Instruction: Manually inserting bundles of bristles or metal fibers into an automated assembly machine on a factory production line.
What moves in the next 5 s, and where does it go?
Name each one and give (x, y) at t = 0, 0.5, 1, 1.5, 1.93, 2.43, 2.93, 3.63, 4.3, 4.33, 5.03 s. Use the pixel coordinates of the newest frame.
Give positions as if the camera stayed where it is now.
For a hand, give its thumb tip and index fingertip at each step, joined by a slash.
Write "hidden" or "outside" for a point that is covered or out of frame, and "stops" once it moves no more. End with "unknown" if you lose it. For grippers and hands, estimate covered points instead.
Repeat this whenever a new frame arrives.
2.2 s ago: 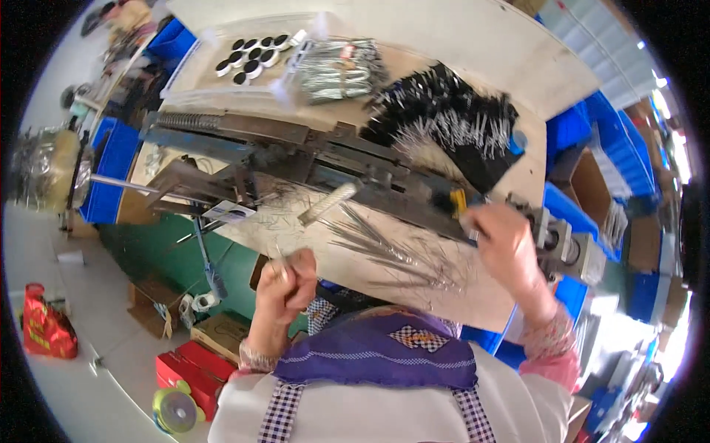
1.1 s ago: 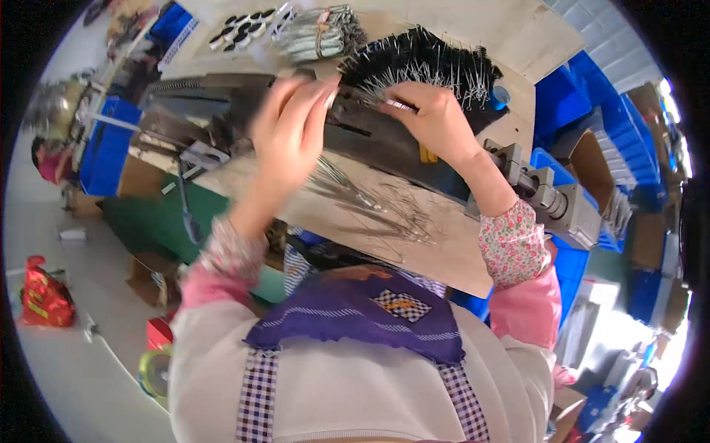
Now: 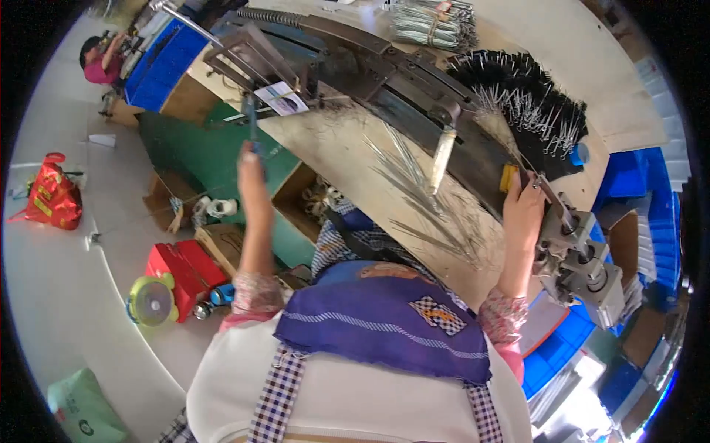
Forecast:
yellow grooved block: (508, 177) (494, 178) (482, 172) (528, 189) (500, 133) (497, 131) (490, 140) (495, 125) (494, 148) (498, 153) (501, 169)
flat metal blade: (524, 181) (501, 172) (489, 163) (542, 176) (523, 126) (543, 127) (494, 124) (529, 115) (462, 258) (456, 268) (526, 254)
blue-handled dispenser lever: (254, 146) (263, 166) (263, 166) (263, 166) (263, 166) (263, 166) (263, 166) (263, 166) (263, 166) (263, 166) (208, 158)
tuft of black bristles: hidden (326, 105) (402, 109) (499, 130) (492, 126) hidden hidden hidden hidden hidden hidden
left hand: (251, 155)/(250, 148) (318, 106)/(334, 116) (430, 125)/(439, 145) (496, 138)/(497, 157) (494, 136)/(500, 155) (461, 100)/(512, 138) (449, 105)/(499, 126) (441, 93)/(491, 131) (474, 126)/(489, 146) (480, 132)/(492, 151) (218, 159)/(185, 146)
right hand: (514, 177)/(528, 175) (498, 174)/(510, 173) (489, 172)/(499, 169) (546, 196)/(549, 191) (513, 139)/(504, 129) (534, 145)/(533, 121) (510, 138)/(507, 126) (529, 132)/(533, 113) (471, 259)/(478, 247) (461, 265)/(470, 254) (507, 243)/(511, 240)

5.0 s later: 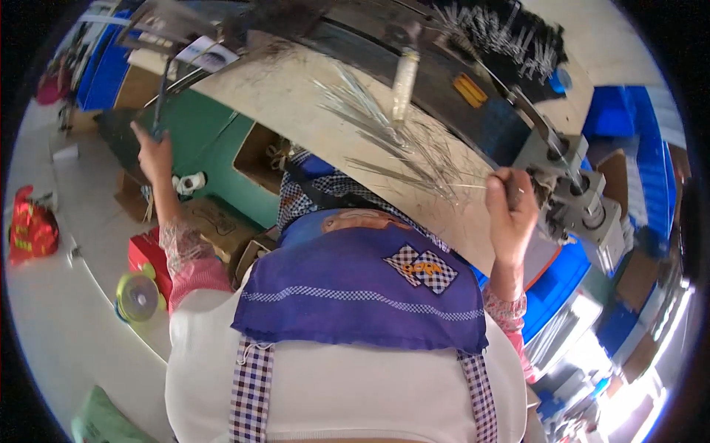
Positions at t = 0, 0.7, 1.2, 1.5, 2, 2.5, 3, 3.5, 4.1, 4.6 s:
yellow grooved block: (469, 90) (469, 90) (469, 90) (469, 90) (469, 90) (469, 90) (469, 90) (469, 90) (478, 108) (459, 160)
flat metal blade: (513, 193) (514, 107) (485, 79) (484, 88) (536, 51) (446, 71) (443, 40) (471, 74) (493, 107) hidden
tape-wrapped clamp handle: (404, 85) (404, 85) (425, 55) (322, 33) (330, 32) (330, 32) (354, 11) (381, 72) (402, 69) (402, 69)
blue-handled dispenser lever: (158, 133) (196, 129) stops
black twisted-wire brush: (457, 47) (457, 47) (465, 59) (460, 64) hidden hidden hidden hidden hidden hidden
U-shaped metal wire: (472, 185) (459, 113) (434, 37) (246, 25) (440, 134) (432, 45) hidden hidden hidden (463, 58)
tuft of black bristles: hidden hidden hidden hidden hidden hidden hidden hidden (270, 46) (490, 79)
left hand: (168, 131)/(134, 127) (334, 97)/(335, 114) (441, 91)/(434, 112) (258, 45)/(275, 46) (447, 122)/(441, 132) (416, 51)/(426, 48) (348, 1)/(389, 21) (340, 79)/(346, 91) (263, 48)/(278, 55) (493, 87)/(488, 106)
right hand: (489, 180)/(494, 176) (515, 110)/(520, 102) (498, 90)/(498, 87) (495, 88)/(494, 82) (504, 53)/(511, 45) (464, 74)/(466, 70) (447, 55)/(447, 48) (422, 111)/(420, 88) (475, 103)/(492, 103) (470, 146)/(476, 141)

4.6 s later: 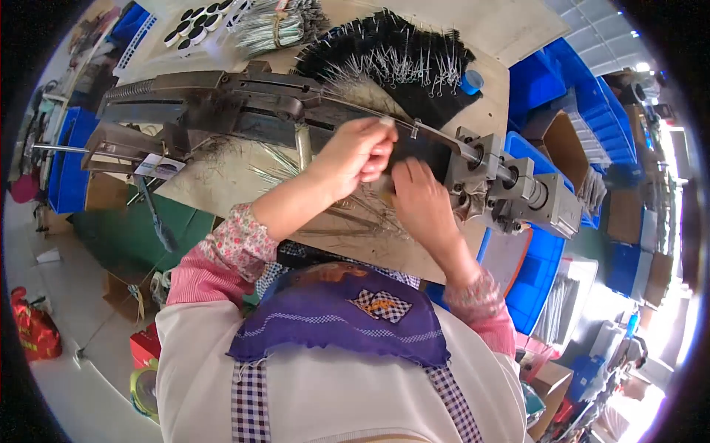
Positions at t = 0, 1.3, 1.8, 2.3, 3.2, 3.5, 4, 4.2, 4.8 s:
yellow grooved block: (390, 197) (349, 97) (353, 107) (354, 111) (343, 97) (360, 114) (377, 144) stops
flat metal blade: hidden (345, 119) (359, 101) (362, 89) (381, 145) (387, 163) (421, 243) (464, 220) (399, 192)
U-shaped metal wire: hidden hidden hidden hidden hidden hidden (387, 217) (433, 221) (360, 216)
left hand: (394, 123)/(395, 142) (308, 96)/(369, 95) (310, 106)/(362, 99) (304, 101)/(362, 95) (296, 92)/(341, 107) (332, 106)/(359, 108) (252, 205)/(254, 186) (162, 200)/(143, 191) (331, 225)/(334, 227)
right hand: (397, 180)/(401, 174) (388, 125)/(364, 106) (385, 107)/(377, 96) (382, 97)/(372, 87) (374, 114)/(366, 92) (393, 188)/(394, 167) (411, 243)/(418, 234) (447, 214)/(454, 207) (378, 180)/(380, 165)

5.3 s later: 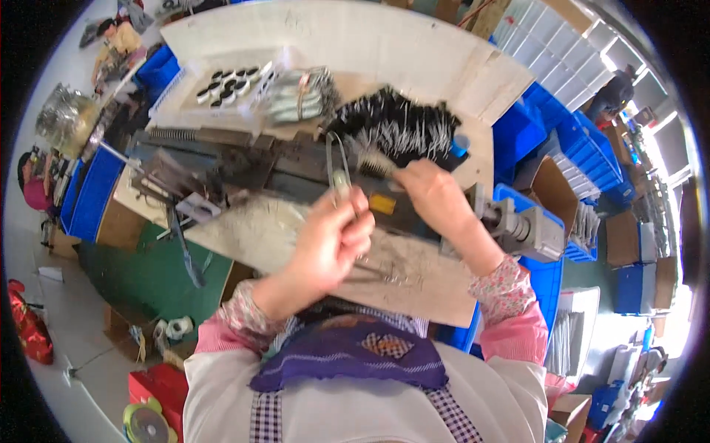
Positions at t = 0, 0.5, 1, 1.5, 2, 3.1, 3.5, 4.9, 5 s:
yellow grooved block: (382, 204) (382, 204) (382, 204) (382, 204) (382, 204) (420, 256) (428, 216) (364, 175) (362, 174)
flat metal blade: (386, 169) (397, 172) (407, 175) (357, 164) (359, 166) (438, 249) hidden (373, 166) (368, 165)
tape-wrapped clamp handle: (341, 186) (275, 187) (275, 187) (275, 187) (288, 176) (333, 212) stops
black twisted-wire brush: (374, 169) (350, 131) hidden hidden hidden hidden hidden hidden hidden
U-shaped metal wire: (336, 158) (370, 255) (397, 180) (339, 163) (348, 163) (368, 177) hidden hidden hidden
left hand: (347, 194)/(350, 205) (346, 262)/(349, 271) (387, 190)/(382, 191) (298, 190)/(321, 206) (273, 158)/(317, 156) (306, 201)/(315, 215) (369, 175)/(375, 192) (320, 170)/(369, 170) (320, 170)/(368, 169)
right hand: (407, 186)/(400, 178) (362, 138)/(376, 136) (400, 189)/(402, 175) (350, 166)/(351, 161) (358, 173)/(353, 169) (419, 246)/(431, 245) (440, 208)/(436, 203) (385, 162)/(384, 157) (381, 167)/(379, 162)

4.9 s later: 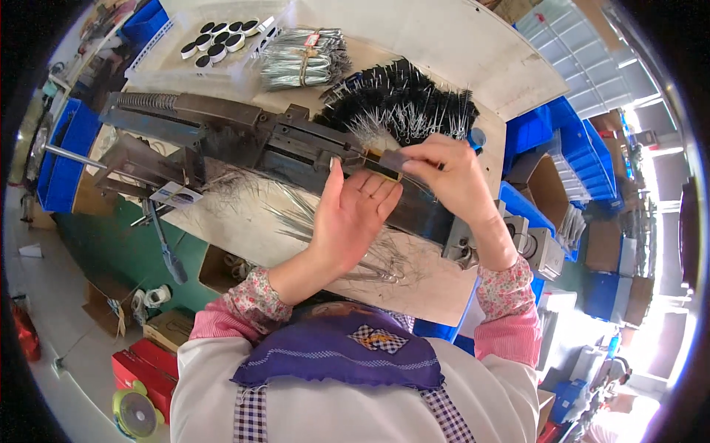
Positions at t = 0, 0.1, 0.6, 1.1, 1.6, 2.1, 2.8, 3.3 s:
yellow grooved block: (382, 169) (380, 168) (379, 155) (374, 159) (401, 199) stops
flat metal blade: (395, 162) (389, 158) (369, 182) (382, 244) (389, 275) (426, 274) (472, 205) (402, 183)
tape-wrapped clamp handle: (347, 218) (347, 218) (347, 218) (347, 218) (347, 218) (347, 218) (347, 218) (290, 167)
blue-handled dispenser lever: (174, 266) (174, 266) (174, 266) (174, 266) (174, 266) (126, 267) (176, 268) (176, 268)
U-shaped metal wire: hidden hidden hidden hidden hidden (397, 265) (329, 214) (238, 145)
left hand: (331, 158)/(388, 164) (332, 159)/(387, 163) (333, 151)/(388, 160) (334, 144)/(383, 159) (393, 206)/(400, 201) (135, 255)/(106, 244) (348, 253)/(351, 251) (266, 167)/(284, 179)
right hand: (410, 160)/(408, 152) (404, 164)/(401, 156) (398, 176)/(389, 167) (398, 178)/(399, 173) (391, 283)/(392, 274) (408, 275)/(415, 269) (457, 203)/(452, 193) (415, 189)/(417, 185)

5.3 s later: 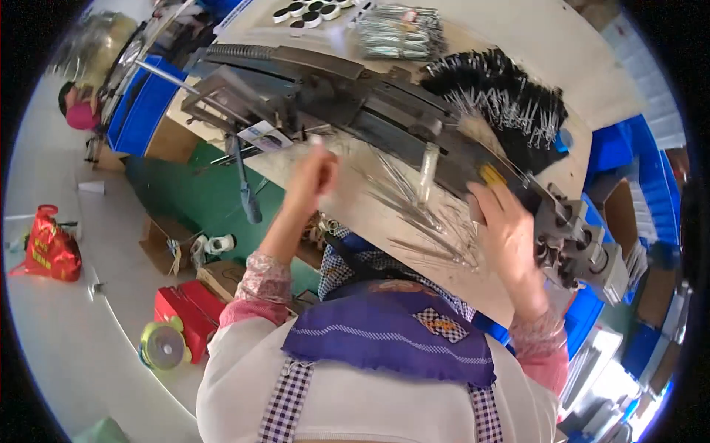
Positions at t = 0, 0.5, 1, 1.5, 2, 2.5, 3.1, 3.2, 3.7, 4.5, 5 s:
yellow grooved block: (491, 176) (494, 246) (544, 149) (493, 148) (476, 133) (479, 141) (478, 136) (480, 137) (475, 139) (504, 181) (504, 181)
flat metal blade: (476, 207) (511, 244) (517, 184) (515, 121) (465, 150) (483, 131) (516, 119) (506, 126) (531, 192) (546, 274) (552, 248)
tape-wrapped clamp handle: (428, 171) (428, 171) (428, 171) (428, 171) (428, 171) (428, 171) (428, 171) (428, 171) (428, 171) (428, 171) (440, 195)
blue-handled dispenser lever: (251, 205) (251, 205) (251, 205) (251, 205) (251, 205) (251, 205) (251, 205) (251, 205) (251, 205) (223, 198) (252, 223)
U-shaped metal wire: hidden hidden hidden hidden hidden hidden hidden hidden hidden (510, 260) (510, 240)
left hand: (318, 141)/(340, 162) (402, 153)/(411, 172) (482, 142)/(485, 163) (478, 136)/(492, 159) (441, 117)/(493, 137) (439, 120)/(487, 134) (430, 116)/(483, 137) (428, 116)/(481, 137) (449, 113)/(481, 133) (235, 189)/(203, 172) (428, 239)/(427, 195)
right hand: (480, 196)/(474, 184) (507, 236)/(518, 239) (557, 167)/(554, 153) (500, 136)/(490, 132) (504, 167)/(492, 139) (500, 144)/(498, 133) (518, 131)/(522, 117) (517, 141)/(521, 129) (500, 163)/(505, 152) (528, 261)/(534, 256) (533, 237)/(534, 231)

